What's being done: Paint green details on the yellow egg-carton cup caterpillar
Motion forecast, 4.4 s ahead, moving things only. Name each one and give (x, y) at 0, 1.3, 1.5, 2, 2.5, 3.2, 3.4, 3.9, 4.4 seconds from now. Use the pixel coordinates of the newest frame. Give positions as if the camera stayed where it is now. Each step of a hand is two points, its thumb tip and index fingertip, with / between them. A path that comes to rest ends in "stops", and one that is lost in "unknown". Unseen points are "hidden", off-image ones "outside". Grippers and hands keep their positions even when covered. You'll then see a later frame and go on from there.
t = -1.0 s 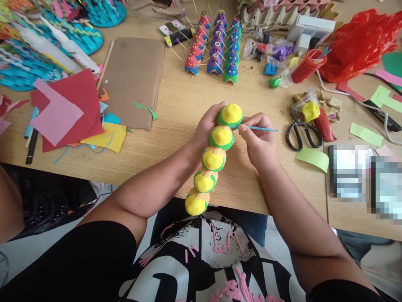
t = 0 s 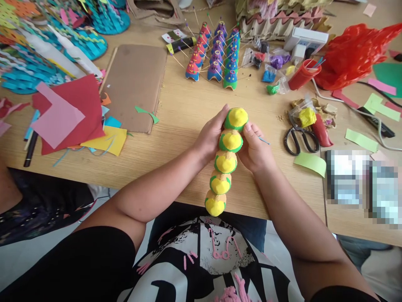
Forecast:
yellow and green egg-carton caterpillar: (225, 162) (263, 166) (264, 167) (243, 161) (242, 160) (242, 143) (241, 141) (231, 137) (239, 130)
thin blue sculpting tool: (259, 138) hidden hidden (261, 126) (267, 126) (274, 126) (268, 126) stops
left hand: (229, 97)/(234, 120) (254, 127)/(240, 135) (252, 122)/(241, 134) (246, 114)/(237, 123) (245, 117)/(239, 123) (234, 106)/(238, 101) (226, 101)/(235, 99) (223, 105)/(227, 100) (222, 100)/(228, 92)
right hand: (246, 122)/(241, 128) (271, 110)/(252, 131) (267, 112)/(251, 129) (266, 113)/(248, 120) (260, 117)/(254, 122) (267, 106)/(253, 113) (260, 110)/(253, 118) (261, 112)/(252, 124) (257, 112)/(252, 126)

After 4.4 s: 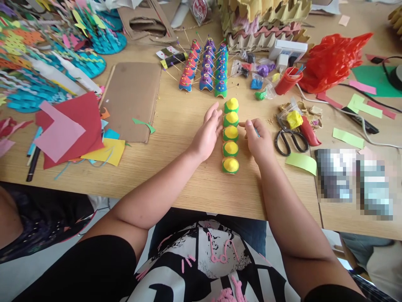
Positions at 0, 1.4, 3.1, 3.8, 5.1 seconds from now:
yellow and green egg-carton caterpillar: (231, 134) (237, 127) stops
thin blue sculpting tool: (256, 132) (252, 133) (249, 120) stops
plastic bag of purple clay: (264, 69) (264, 69) (264, 69) (264, 67) (268, 107)
left hand: (212, 108)/(218, 101) (211, 107)/(218, 106) (232, 107)/(230, 127) (234, 105)/(233, 122) (230, 110)/(230, 109)
right hand: (245, 118)/(242, 130) (250, 136)/(245, 120) unknown

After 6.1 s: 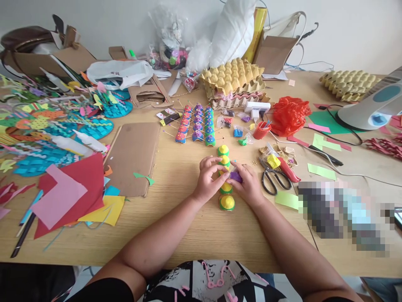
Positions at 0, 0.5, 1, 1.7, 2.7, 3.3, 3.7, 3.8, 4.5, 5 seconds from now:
plastic bag of purple clay: (235, 175) (232, 175) (233, 174) (236, 175) (231, 165) (233, 171) (231, 173) (231, 167) (231, 174) (233, 173)
right hand: (225, 178)/(226, 162) (226, 176)/(227, 159) (229, 174)/(228, 158) (240, 175)/(232, 160) (230, 178)/(231, 180) (229, 178)/(229, 182) (229, 180)/(228, 180) (229, 180)/(229, 170) (229, 175)/(229, 165) (229, 173)/(230, 164)

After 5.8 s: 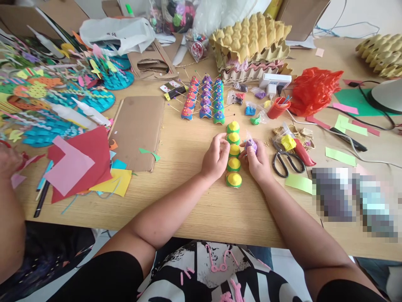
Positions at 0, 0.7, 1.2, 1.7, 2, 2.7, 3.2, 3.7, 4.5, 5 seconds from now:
plastic bag of purple clay: (251, 145) (248, 147) (247, 150) (247, 151) (247, 152) (244, 154) (245, 154) (255, 148) (247, 148) (246, 148)
left hand: (228, 144)/(226, 135) (232, 147)/(233, 140) (240, 153)/(237, 149) (236, 149)/(236, 145) (241, 153)/(239, 146) (240, 153)/(238, 151) (237, 149)/(235, 149) (222, 134)/(224, 138) (239, 150)/(230, 135) (239, 151)/(232, 136)
right hand: (246, 146)/(243, 145) (240, 149)/(244, 141) (240, 152)/(242, 144) (242, 151)/(241, 150) (245, 151)/(243, 150) (240, 155)/(241, 153) (238, 154)/(241, 152) (250, 146)/(251, 146) (242, 150)/(243, 143) (240, 153)/(242, 145)

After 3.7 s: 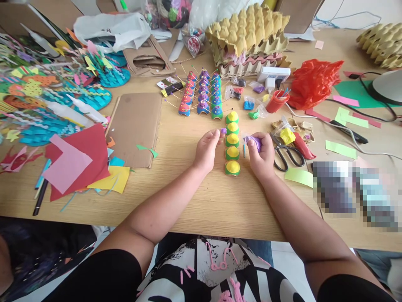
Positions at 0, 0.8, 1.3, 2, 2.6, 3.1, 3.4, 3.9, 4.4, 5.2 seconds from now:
plastic bag of purple clay: (254, 143) (246, 143) (245, 142) (241, 145) (241, 147) (261, 139) (265, 137) stops
small piece of purple clay: (224, 132) (227, 129) (229, 130) (226, 130) (227, 134) (212, 125) (213, 125) (215, 124) stops
plastic bag of green clay: (254, 115) (254, 115) (254, 115) (254, 115) (254, 115) (254, 115) (254, 115) (254, 115) (254, 115) (231, 143)
left hand: (220, 128)/(222, 132) (237, 144)/(228, 129) (237, 145)/(230, 130) (236, 144)/(226, 130) (237, 144)/(227, 134) (221, 133)/(212, 125) (220, 133)/(214, 125) (220, 132)/(215, 125) (221, 132)/(215, 126) (224, 133)/(217, 127)
right hand: (248, 139)/(250, 140) (240, 144)/(241, 137) (239, 147)/(240, 138) (237, 148)/(235, 137) (235, 148)/(234, 143) (257, 137)/(260, 127) (262, 135)/(263, 124) (269, 116)/(268, 112) (267, 110)/(266, 111) (228, 134)/(229, 128)

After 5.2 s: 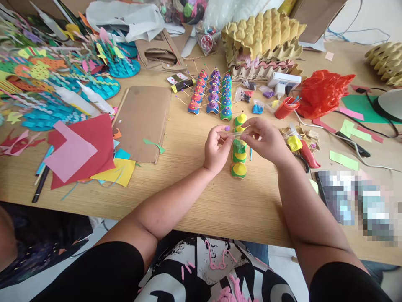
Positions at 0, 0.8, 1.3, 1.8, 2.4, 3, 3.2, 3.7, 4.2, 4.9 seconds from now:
small piece of purple clay: (227, 128) (228, 131) (234, 126) (240, 135) (240, 136) (242, 134) (240, 135) (246, 129) (250, 135) (254, 132)
plastic bag of green clay: (239, 145) (242, 151) (259, 106) (258, 117) stops
left hand: (236, 135)/(227, 128) (239, 136)/(227, 132) (225, 128)/(233, 126) (215, 125)/(241, 136) (215, 125)/(240, 138) (214, 125)/(242, 140) (212, 124)/(241, 138) (215, 125)/(238, 133) (231, 134)/(232, 126) (229, 131)/(234, 126)
right hand: (239, 136)/(240, 131) (237, 137)/(242, 142) (282, 107)/(283, 107) (237, 139)/(236, 130) (236, 139)/(237, 134) (243, 130)/(242, 135) (239, 134)/(239, 135) (246, 128)/(245, 130) (244, 131)/(252, 145) (248, 128)/(256, 132)

